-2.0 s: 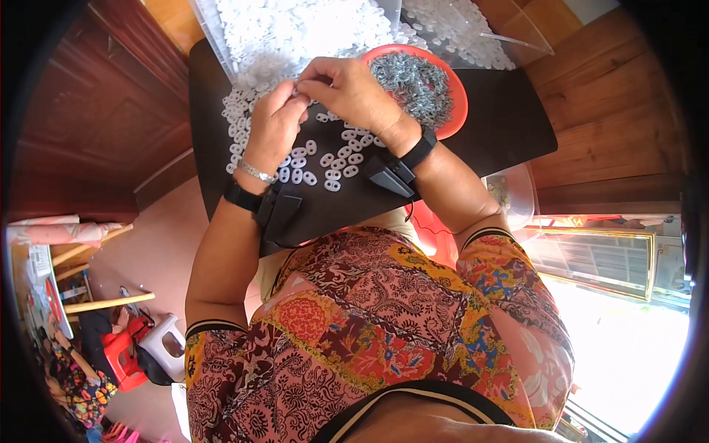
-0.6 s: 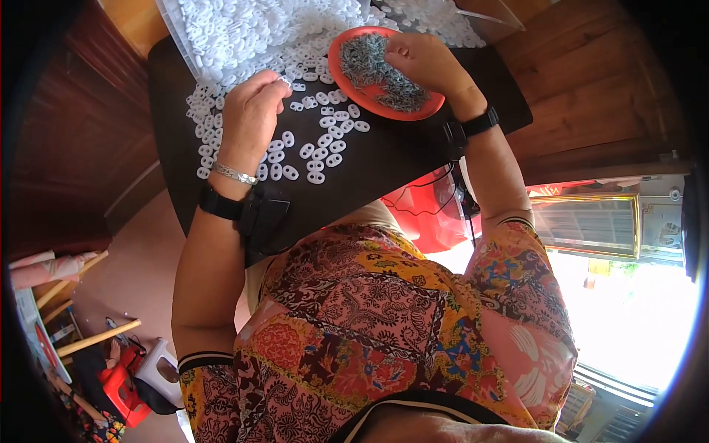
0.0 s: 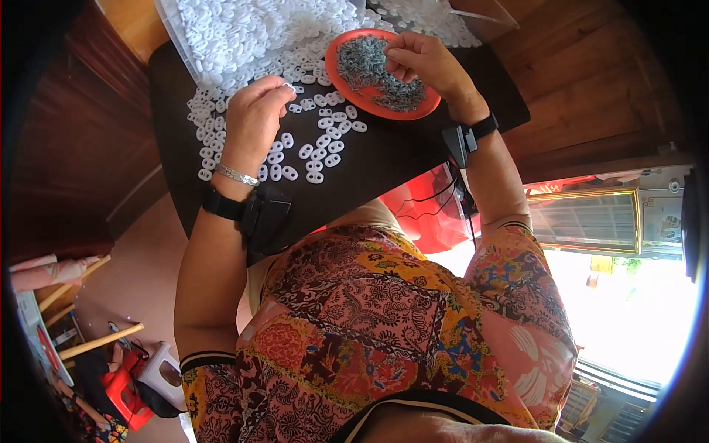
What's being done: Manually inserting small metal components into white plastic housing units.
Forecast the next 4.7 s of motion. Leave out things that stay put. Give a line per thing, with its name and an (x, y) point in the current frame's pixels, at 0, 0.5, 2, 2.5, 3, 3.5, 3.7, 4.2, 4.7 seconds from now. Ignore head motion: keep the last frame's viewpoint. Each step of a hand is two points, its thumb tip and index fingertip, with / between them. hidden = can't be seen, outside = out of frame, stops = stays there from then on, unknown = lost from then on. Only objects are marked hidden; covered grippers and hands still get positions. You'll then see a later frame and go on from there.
white plastic inner piece: (290, 86) hidden (293, 84) (280, 76) (285, 81) (289, 83) (289, 86) (284, 83) hidden
right hand: (389, 53)/(387, 55) (388, 61)/(385, 53) (367, 62)/(369, 64) (292, 62)/(292, 73) (295, 68)/(290, 80) (297, 74)/(294, 84) (294, 78)/(293, 86) (290, 76)/(290, 86) (292, 147)/(287, 131)

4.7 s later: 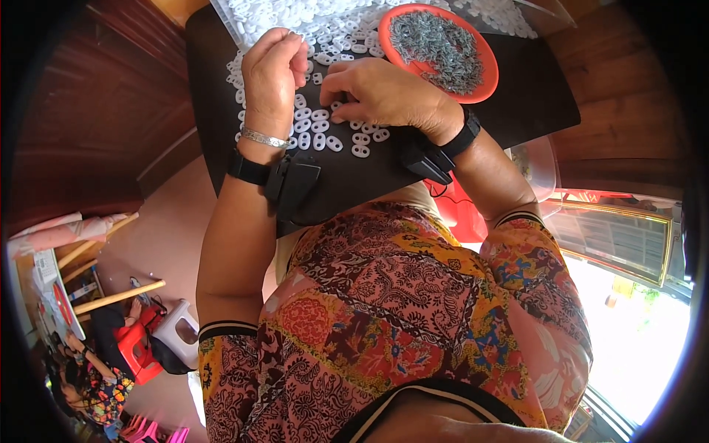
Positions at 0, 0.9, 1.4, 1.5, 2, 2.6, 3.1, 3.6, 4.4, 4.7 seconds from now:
white plastic inner piece: hidden hidden (312, 43) (313, 43) (310, 43) (318, 47) (324, 56) stops
white oval two-hole housing: hidden hidden hidden hidden (322, 51) (330, 38) stops
left hand: (297, 35)/(306, 48) (346, 33)/(343, 34) (306, 41)/(320, 54) (310, 44)/(325, 53) (301, 43)/(316, 53) (309, 46)/(323, 58) (320, 53)/(327, 66) (320, 55)/(326, 68) stops
right hand: (338, 118)/(334, 101) (354, 65)/(350, 59) (340, 43)/(331, 33) (343, 39)/(334, 32) (335, 48)/(329, 46) (343, 37)/(336, 35) (342, 38)/(339, 36) (340, 41)/(337, 37) stops

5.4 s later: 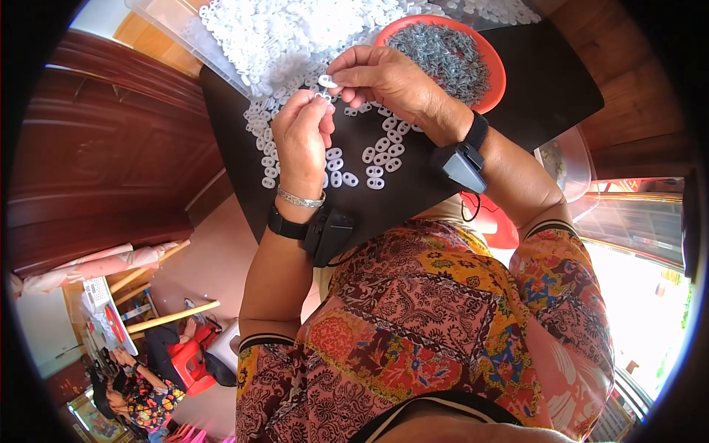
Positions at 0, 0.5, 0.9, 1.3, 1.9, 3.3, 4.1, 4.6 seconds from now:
white plastic inner piece: (323, 96) (325, 97) (320, 97) (324, 95) (326, 88) (324, 110) (315, 114) hidden
white oval two-hole housing: (328, 81) (325, 83) (320, 89) (321, 87) (325, 80) (322, 102) (314, 109) hidden
left hand: (321, 97)/(329, 108) (319, 97)/(329, 107) (314, 97)/(328, 101) (301, 92)/(324, 99) (319, 90)/(326, 91) (324, 118)/(309, 93) (312, 121)/(312, 103) (279, 93)/(282, 86)
right hand: (337, 77)/(329, 75) (332, 87)/(323, 78) (329, 104)/(317, 86) (327, 107)/(316, 79) (335, 102)/(315, 73) (337, 117)/(315, 96) (331, 118)/(314, 106) outside

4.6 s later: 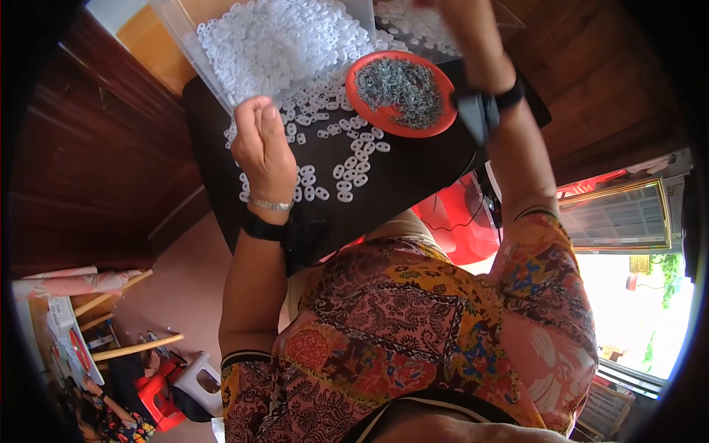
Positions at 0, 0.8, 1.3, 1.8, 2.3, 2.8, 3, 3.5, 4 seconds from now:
left hand: (272, 105)/(273, 101) (280, 95)/(278, 98) (280, 97)/(281, 101) (296, 100)/(302, 107) (293, 102)/(299, 109) stops
right hand: outside (330, 125)/(330, 120) (330, 124)/(324, 121) (296, 93)/(290, 93) (303, 105)/(302, 102) (378, 99)/(372, 96) (400, 93)/(397, 90) (391, 99)/(390, 99) (390, 98)/(390, 96)

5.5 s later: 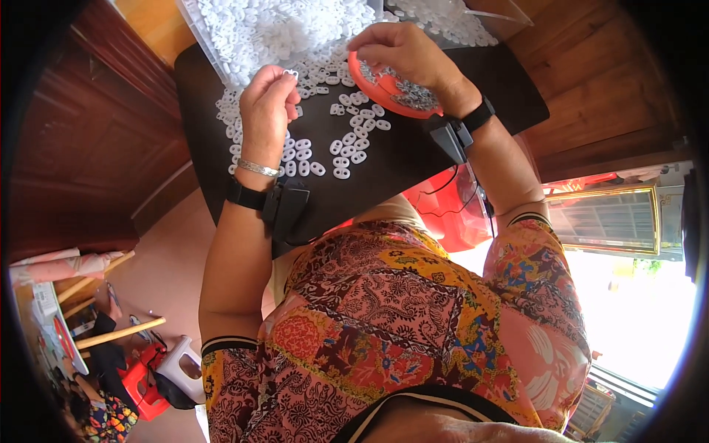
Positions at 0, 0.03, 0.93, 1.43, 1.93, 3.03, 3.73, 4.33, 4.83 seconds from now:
white plastic inner piece: (290, 74) (289, 74) (293, 78) (297, 83) (292, 81) hidden (256, 74) (282, 82) (283, 84)
white oval two-hole housing: hidden hidden hidden hidden hidden hidden (281, 90) (288, 71) (288, 70)
left hand: (292, 76)/(297, 82) (291, 77)/(295, 83) (292, 79)/(296, 88) (296, 84)/(299, 95) (291, 82)/(296, 92) (252, 76)/(257, 79) (255, 77)/(261, 79) (282, 84)/(286, 91) (281, 86)/(286, 93)
right hand: (362, 53)/(356, 48) (352, 52)/(346, 49) (291, 63)/(300, 76) (292, 71)/(304, 82) (289, 73)/(303, 79) (289, 126)/(283, 121) (284, 92)/(280, 89) (293, 65)/(288, 66) (293, 66)/(289, 64)

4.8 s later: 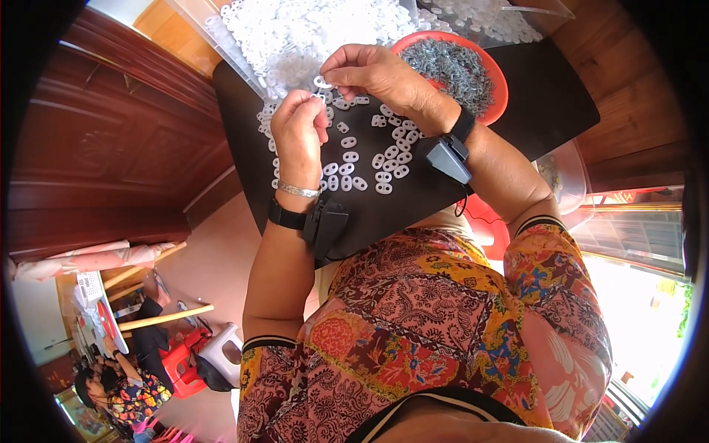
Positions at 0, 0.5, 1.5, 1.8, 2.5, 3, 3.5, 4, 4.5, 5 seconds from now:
white oval two-hole housing: (322, 82) (317, 89) (315, 90) (313, 89) (322, 97) (318, 99) (319, 95) hidden hidden hidden
left hand: (316, 99)/(322, 105) (317, 98)/(322, 104) (309, 90)/(321, 98) (304, 89)/(319, 99) (305, 91)/(325, 100) (304, 93)/(324, 105) (302, 91)/(321, 104) (294, 84)/(308, 95) stops
right hand: (327, 78)/(323, 75) (323, 90)/(317, 84) (322, 110)/(305, 85) (323, 106)/(314, 86) (325, 111)/(316, 91) (321, 109)/(316, 96) (325, 101)/(320, 88) outside (345, 123)/(344, 114) (350, 116)/(345, 109)

